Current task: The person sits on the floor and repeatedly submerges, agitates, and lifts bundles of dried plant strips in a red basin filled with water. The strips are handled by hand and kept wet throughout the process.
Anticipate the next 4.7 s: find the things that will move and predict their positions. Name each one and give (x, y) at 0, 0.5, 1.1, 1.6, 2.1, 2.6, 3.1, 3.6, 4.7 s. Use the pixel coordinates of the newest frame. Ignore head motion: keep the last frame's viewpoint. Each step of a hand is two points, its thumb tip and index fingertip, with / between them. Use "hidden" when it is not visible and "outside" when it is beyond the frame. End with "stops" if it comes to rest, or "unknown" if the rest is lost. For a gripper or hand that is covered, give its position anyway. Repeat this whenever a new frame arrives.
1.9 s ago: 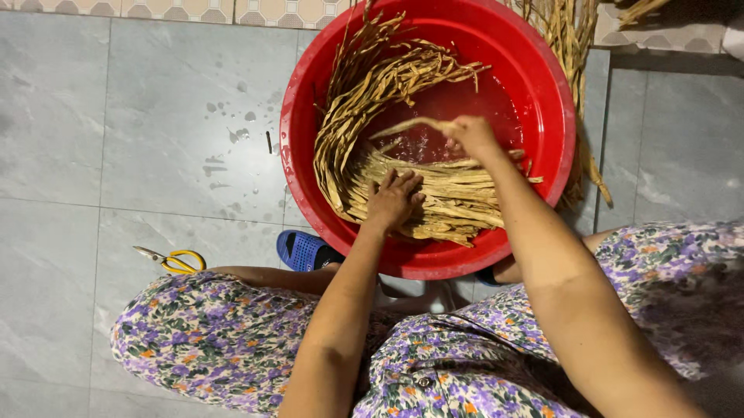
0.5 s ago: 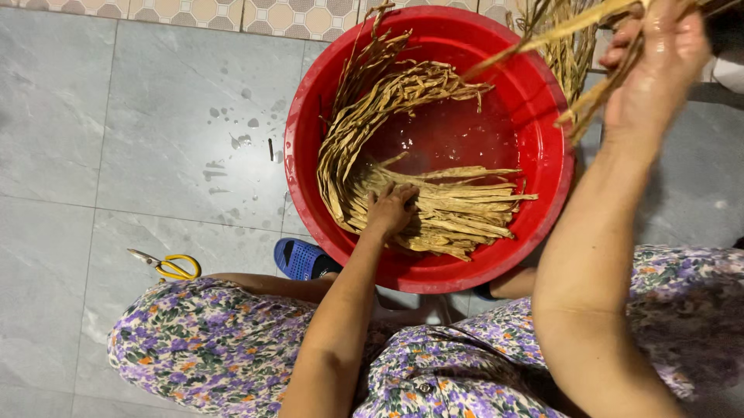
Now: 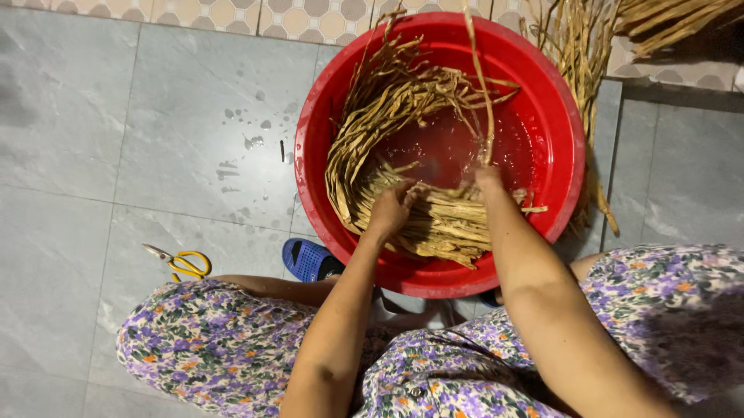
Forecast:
small bunch of dried plant strips: (484, 157) (414, 117) (465, 176) (405, 128) (398, 127) (445, 165) (374, 113) (468, 167) (399, 132)
left hand: (414, 195)/(415, 183) (409, 163)/(407, 152) (423, 212)/(425, 232) (383, 178)/(388, 188) (387, 184)/(392, 185) (426, 204)/(428, 211) (363, 175)/(370, 168) (430, 209)/(432, 224) (375, 187)/(381, 189)
right hand: (470, 161)/(468, 162) (401, 144)/(391, 143) (511, 113)/(488, 118) (445, 120)/(403, 131) (444, 137)/(430, 150) (448, 136)/(436, 140) (467, 121)/(455, 134) (473, 132)/(465, 135) (454, 117)/(416, 132)

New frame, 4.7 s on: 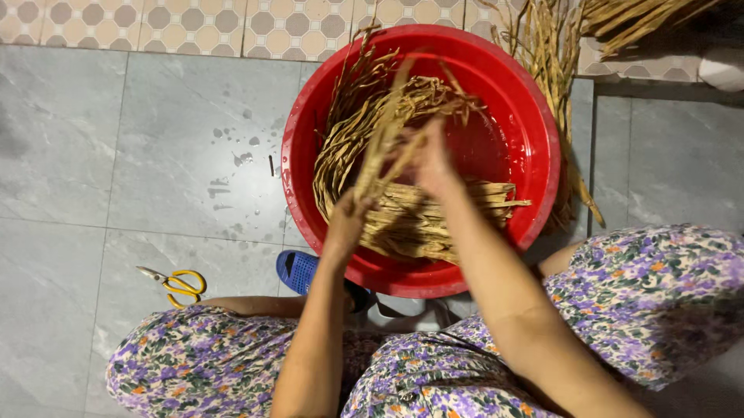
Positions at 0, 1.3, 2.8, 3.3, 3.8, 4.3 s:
small bunch of dried plant strips: (386, 142) (456, 180) (461, 174) (392, 142) (437, 104) hidden
left hand: (366, 196)/(372, 198) (405, 222)/(413, 237) (403, 208)/(403, 194) (372, 166)/(390, 168) (332, 139)/(341, 133) (333, 144)/(335, 129)
right hand: (438, 123)/(403, 140) (485, 131)/(476, 133) (477, 160)/(471, 161) (396, 198)/(401, 212) (544, 68)/(527, 79) unknown

